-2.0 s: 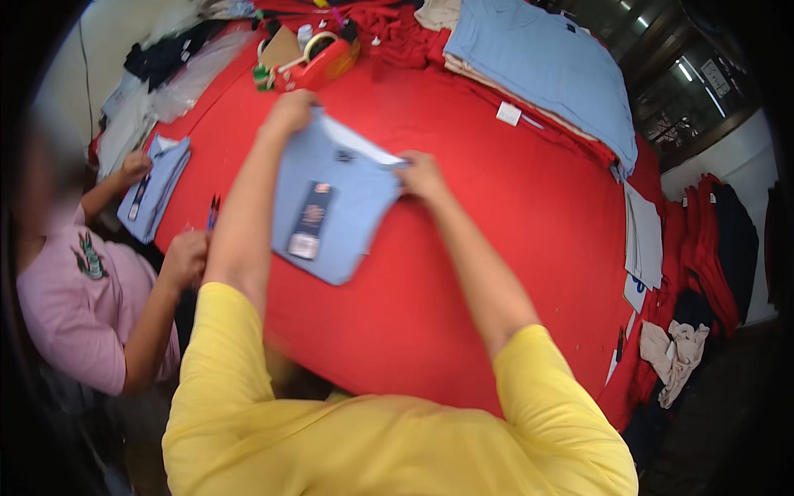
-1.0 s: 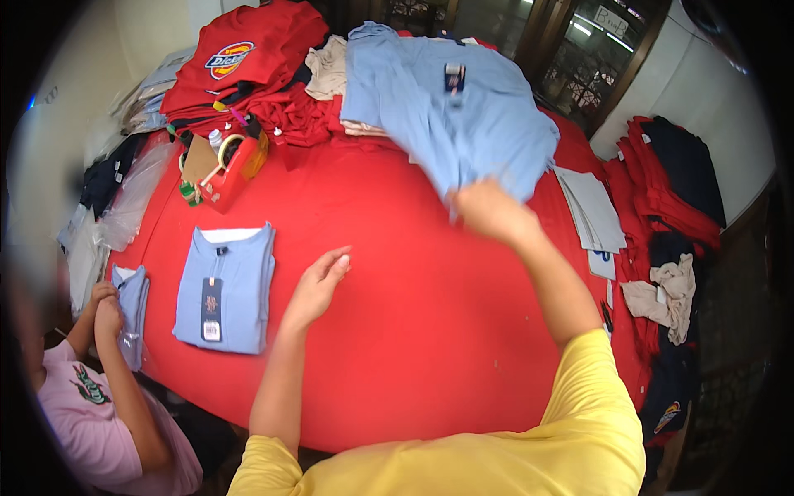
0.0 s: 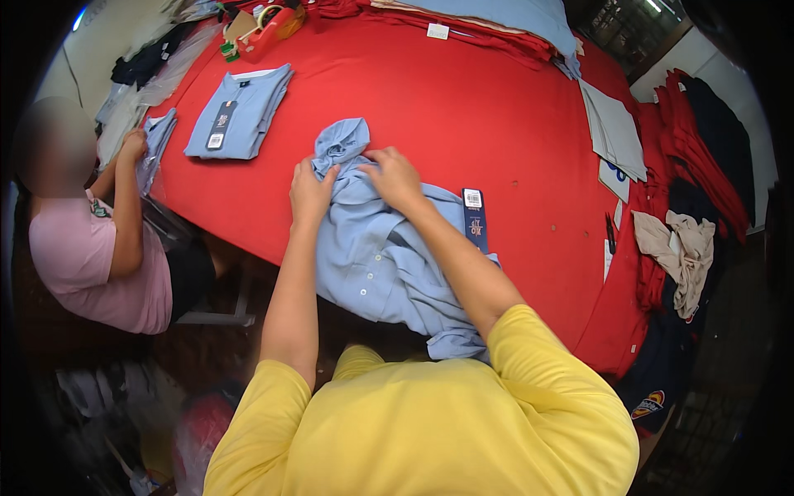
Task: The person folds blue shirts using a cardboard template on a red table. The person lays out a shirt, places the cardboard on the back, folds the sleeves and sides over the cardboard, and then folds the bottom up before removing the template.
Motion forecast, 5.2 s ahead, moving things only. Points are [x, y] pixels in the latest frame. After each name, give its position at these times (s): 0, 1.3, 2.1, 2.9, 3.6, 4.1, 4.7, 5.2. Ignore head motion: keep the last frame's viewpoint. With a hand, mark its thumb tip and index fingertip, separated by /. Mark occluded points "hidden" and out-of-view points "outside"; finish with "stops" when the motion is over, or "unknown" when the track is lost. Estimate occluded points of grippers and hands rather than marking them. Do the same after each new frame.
light blue long-sleeved shirt: [387, 248] [415, 262] [449, 182] [438, 186] [447, 195] [430, 198] [437, 186] [433, 181]
left hand: [333, 167]/[309, 160] [168, 67]/[177, 50] [380, 62]/[370, 51] [320, 229]/[302, 232] [285, 226]/[281, 216] [301, 188]/[303, 168] [325, 109]/[316, 100] [323, 100]/[311, 94]
right hand: [364, 167]/[372, 153] [678, 234]/[679, 213] [541, 139]/[555, 128] [518, 306]/[540, 306] [553, 319]/[549, 324] [531, 292]/[550, 278] [579, 181]/[581, 168] [564, 160]/[577, 148]

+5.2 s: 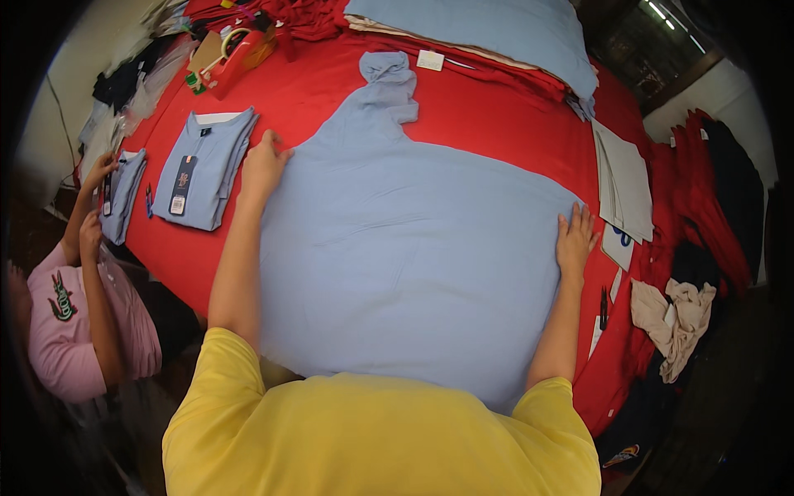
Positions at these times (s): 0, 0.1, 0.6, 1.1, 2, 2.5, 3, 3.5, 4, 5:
light blue long-sleeved shirt: [412, 254] [412, 253] [394, 253] [401, 243] [420, 250] stops
cardboard sheet: [623, 182] [623, 182] [623, 182] [623, 182] [623, 182] [623, 182] [620, 175] [387, 215] [330, 238] [326, 241]
left hand: [289, 153]/[277, 146] [290, 161]/[278, 151] [253, 241]/[239, 240] [251, 265]/[239, 252] unknown
right hand: [563, 219]/[579, 204] [560, 218]/[577, 201] [552, 230]/[568, 215] [412, 264]/[418, 231] [534, 287]/[558, 271] [622, 218]/[633, 211] [614, 189]/[615, 194] [515, 190]/[502, 171] [385, 194]/[380, 184] [388, 190]/[379, 182]

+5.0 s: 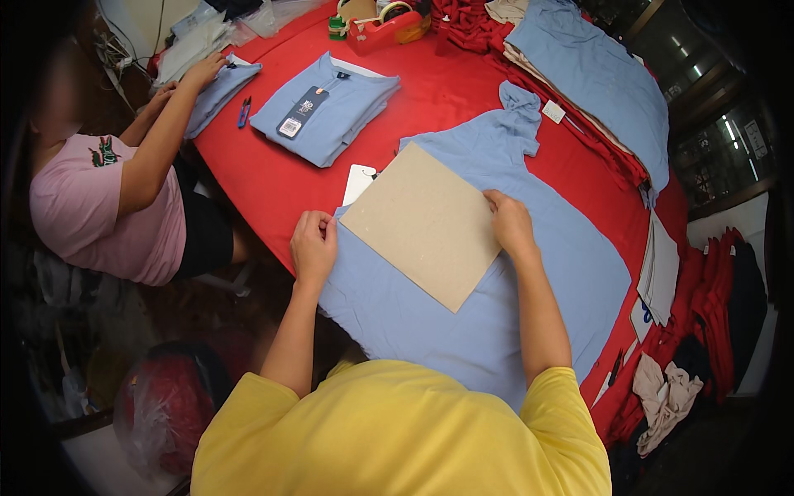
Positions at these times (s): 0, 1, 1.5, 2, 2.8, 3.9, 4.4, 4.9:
light blue long-sleeved shirt: [478, 260] [478, 260] [478, 260] [478, 260] [478, 260] [478, 260] [478, 274] [472, 286]
cardboard sheet: [422, 224] [425, 226] [427, 225] [426, 225] [426, 226] [430, 277] stops
left hand: [331, 221]/[328, 222] [425, 244]/[415, 208] [426, 245]/[413, 208] [424, 245]/[413, 210] [425, 245]/[413, 210] [426, 243]/[416, 201] [417, 241]/[410, 200] [401, 218]/[402, 176]
right hand: [496, 204]/[488, 194] [491, 207]/[486, 195] [489, 210]/[488, 197] [488, 208]/[485, 198] [487, 211]/[485, 196] [472, 238]/[476, 214] [473, 176]/[472, 165] [398, 224]/[397, 189]

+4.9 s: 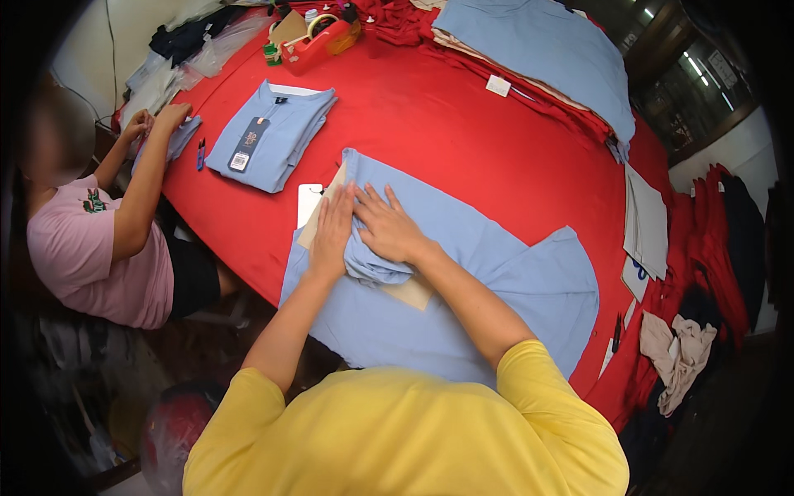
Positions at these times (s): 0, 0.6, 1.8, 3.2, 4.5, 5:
light blue long-sleeved shirt: [449, 279] [463, 296] [436, 299] [445, 288] [423, 269] [444, 263]
left hand: [359, 227]/[348, 186] [357, 236]/[358, 218] [351, 248]/[363, 220] [368, 253]/[384, 207] [381, 192]/[377, 219] [361, 200]/[378, 179]
right hand: [356, 232]/[350, 199] [588, 269]/[589, 258] [427, 282]/[436, 236] [511, 288]/[532, 276] [375, 253]/[381, 250] [382, 274]/[374, 257]

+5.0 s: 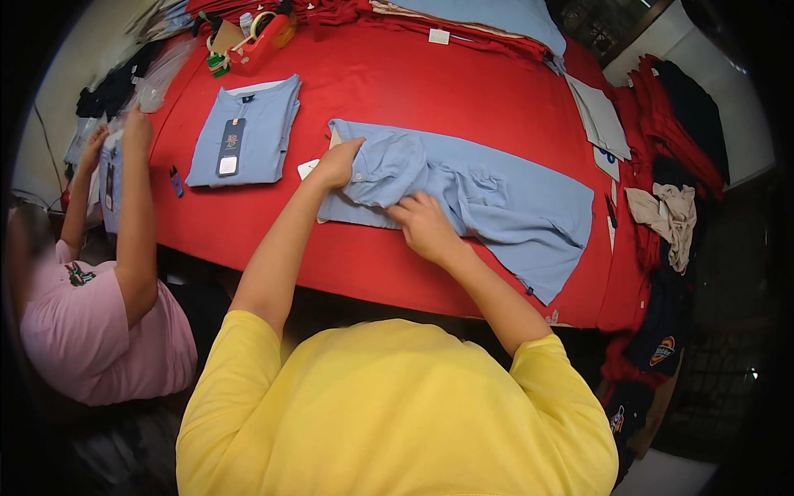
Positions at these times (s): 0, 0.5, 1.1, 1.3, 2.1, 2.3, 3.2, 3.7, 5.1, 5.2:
light blue long-sleeved shirt: [453, 192] [455, 195] [451, 190] [452, 187] [453, 189] [453, 189] [452, 189] [446, 188] [473, 203] [473, 203]
left hand: [355, 165]/[364, 142] [363, 155]/[363, 133] [323, 219]/[313, 217] [320, 215]/[315, 218] [370, 158]/[360, 136] [371, 154]/[366, 138] [367, 154]/[373, 146] [367, 150]/[371, 144] [353, 150]/[354, 145] [353, 151]/[354, 145]
right hand: [404, 220]/[391, 207] [390, 188]/[395, 157] unknown

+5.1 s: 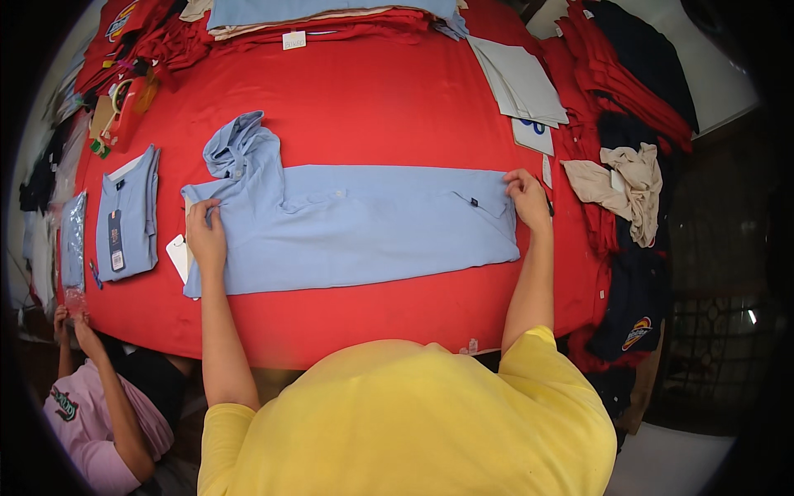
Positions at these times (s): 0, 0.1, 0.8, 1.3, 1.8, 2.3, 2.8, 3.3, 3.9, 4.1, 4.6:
light blue long-sleeved shirt: [360, 226] [359, 225] [356, 226] [336, 226] [316, 224] [284, 231] [306, 227] [321, 222] [360, 214] [346, 218] [297, 226]
left hand: [214, 210]/[214, 203] [214, 210]/[214, 204] [214, 210]/[213, 204] [222, 207]/[220, 201] [227, 232]/[222, 194] [230, 242]/[215, 212] [220, 239]/[218, 229] [259, 231]/[261, 212] [340, 238]/[342, 212] [339, 239]/[339, 208] [323, 233]/[332, 204]
right hand: [510, 192]/[506, 185] [507, 199]/[502, 191] [504, 228]/[506, 218] [468, 220]/[488, 198] [264, 160]/[232, 147] [280, 190]/[265, 171] [296, 276]/[281, 258] [295, 236]/[296, 199] [508, 228]/[527, 229] [490, 210]/[502, 205] [370, 232]/[368, 220]

